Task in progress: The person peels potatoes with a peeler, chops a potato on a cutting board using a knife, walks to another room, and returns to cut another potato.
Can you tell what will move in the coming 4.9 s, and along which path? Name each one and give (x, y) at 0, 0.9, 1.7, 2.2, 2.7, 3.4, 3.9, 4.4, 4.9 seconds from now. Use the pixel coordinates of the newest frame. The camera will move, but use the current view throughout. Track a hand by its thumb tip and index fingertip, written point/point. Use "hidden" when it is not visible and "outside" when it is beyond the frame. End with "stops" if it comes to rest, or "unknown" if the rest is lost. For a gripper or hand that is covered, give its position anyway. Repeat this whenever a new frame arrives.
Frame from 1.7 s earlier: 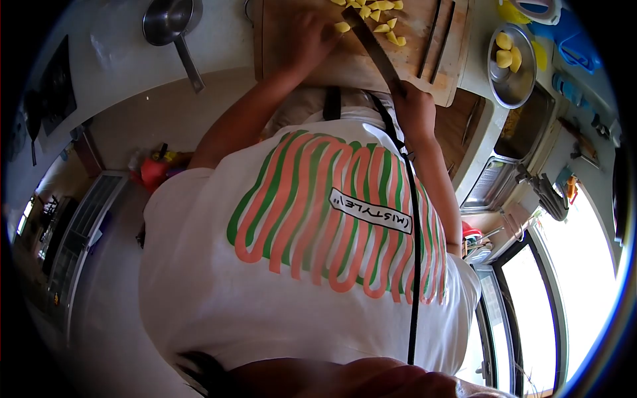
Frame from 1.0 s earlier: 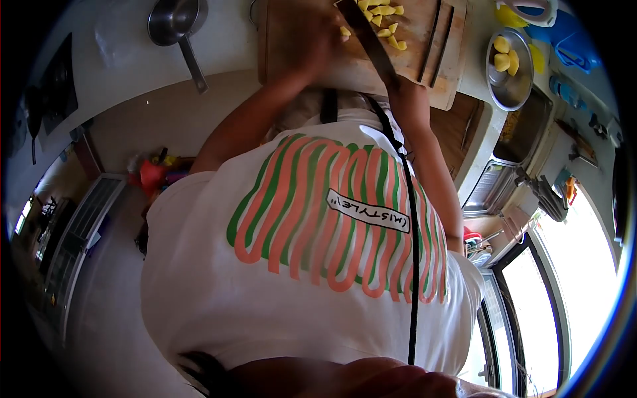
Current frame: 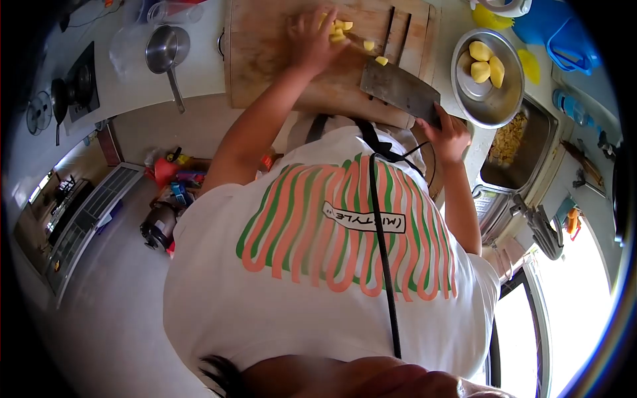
cleaver with wooden handle: (401, 91) (382, 47) (330, 34) (318, 37) (477, 88) (499, 122) (487, 125) (449, 73) (255, 30)
chopped potato pieces: (339, 31) (309, 23) (299, 32) (301, 27) (466, 68) (438, 73) stops
left hand: (347, 40)/(337, 10) (323, 34)/(335, 21) (290, 23)/(276, 6) (314, 26)/(298, 13) (470, 93)/(478, 72) outside (306, 29)/(308, 19) (333, 25)/(341, 27) (187, 178)/(191, 174)
right hand: (419, 118)/(438, 105) (403, 75)/(412, 92) (338, 49)/(345, 73) (324, 55)/(326, 75) (444, 116)/(429, 128) (483, 143)/(464, 144) (473, 145)/(456, 149) (433, 114)/(425, 126) (268, 53)/(274, 67)

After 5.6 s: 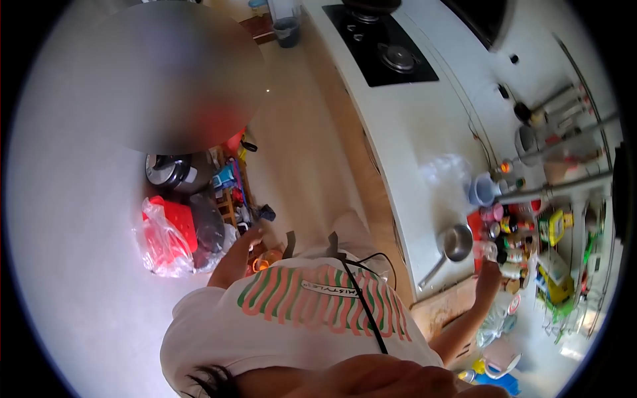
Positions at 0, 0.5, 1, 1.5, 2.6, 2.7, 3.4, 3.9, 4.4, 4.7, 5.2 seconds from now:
left hand: (264, 238)/(264, 239) (229, 151)/(228, 152) (217, 107)/(216, 111) (213, 14)/(212, 16) (205, 5)/(206, 9) (203, 2)/(204, 5) outside/(189, 1) outside outside (178, 3)/(178, 4) (181, 3)/(181, 4)

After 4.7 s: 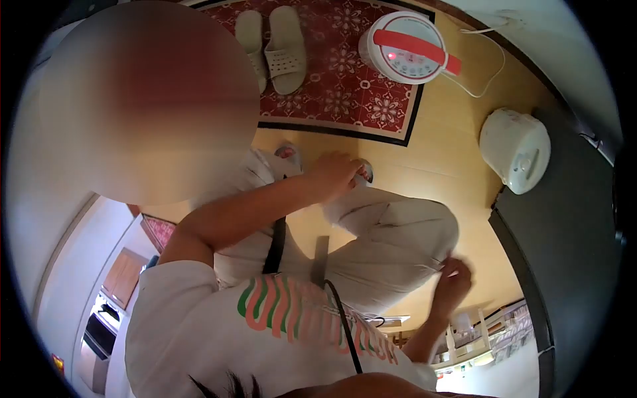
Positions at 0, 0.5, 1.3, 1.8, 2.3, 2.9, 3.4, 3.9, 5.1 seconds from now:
left hand: (352, 185)/(354, 169) (357, 187)/(360, 177) (343, 174)/(345, 158) (338, 172)/(337, 158) (338, 172)/(334, 160) (338, 174)/(332, 164) (336, 174)/(331, 164) (335, 176)/(334, 161) (332, 183)/(325, 158)
right hand: (446, 259)/(449, 260) (369, 126)/(372, 123) (385, 107)/(388, 109) (361, 152)/(358, 146) (361, 157)/(357, 154) (364, 162)/(354, 157) (363, 163)/(351, 157) (363, 167)/(348, 160) (331, 197)/(332, 185)

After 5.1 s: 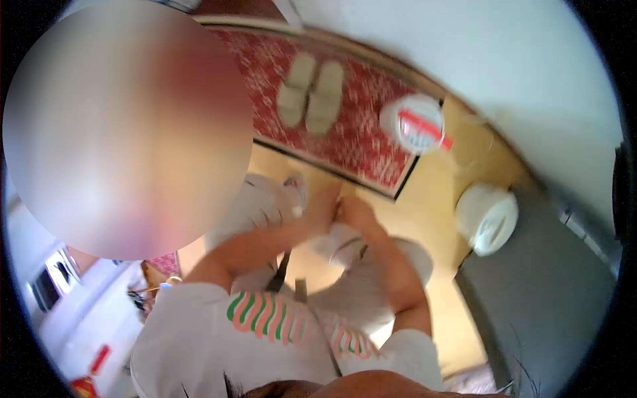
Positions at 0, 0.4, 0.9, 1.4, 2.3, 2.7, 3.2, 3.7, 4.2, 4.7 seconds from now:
left hand: (339, 208)/(340, 188) (145, 336)/(147, 338) (269, 397)/(273, 396) (156, 349)/(160, 348) (90, 299)/(92, 298) (41, 303)/(40, 299) unknown
right hand: (337, 218)/(339, 209) (254, 325)/(262, 308) (137, 340)/(140, 330) (98, 293)/(102, 291) (73, 260)/(75, 256) (24, 250)/(26, 247) unknown

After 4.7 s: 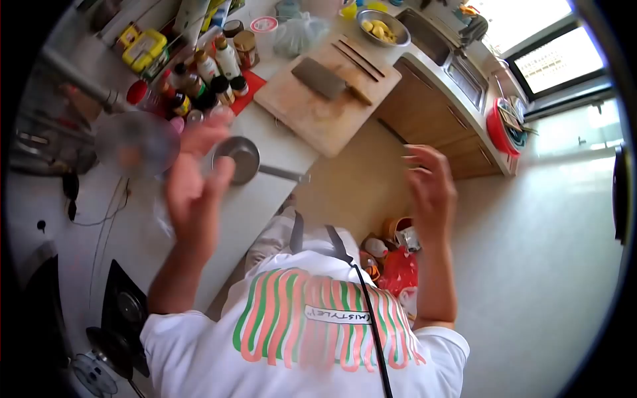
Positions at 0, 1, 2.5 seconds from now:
cleaver with wooden handle: (321, 80) (435, 37) (375, 21)
whole peeled potato: hidden (390, 8) (344, 63)
left hand: (226, 161)/(222, 131) (390, 7)/(388, 3) (352, 62)/(334, 58)
right hand: (410, 176)/(415, 152) (449, 65)/(443, 64) (394, 41)/(396, 47)

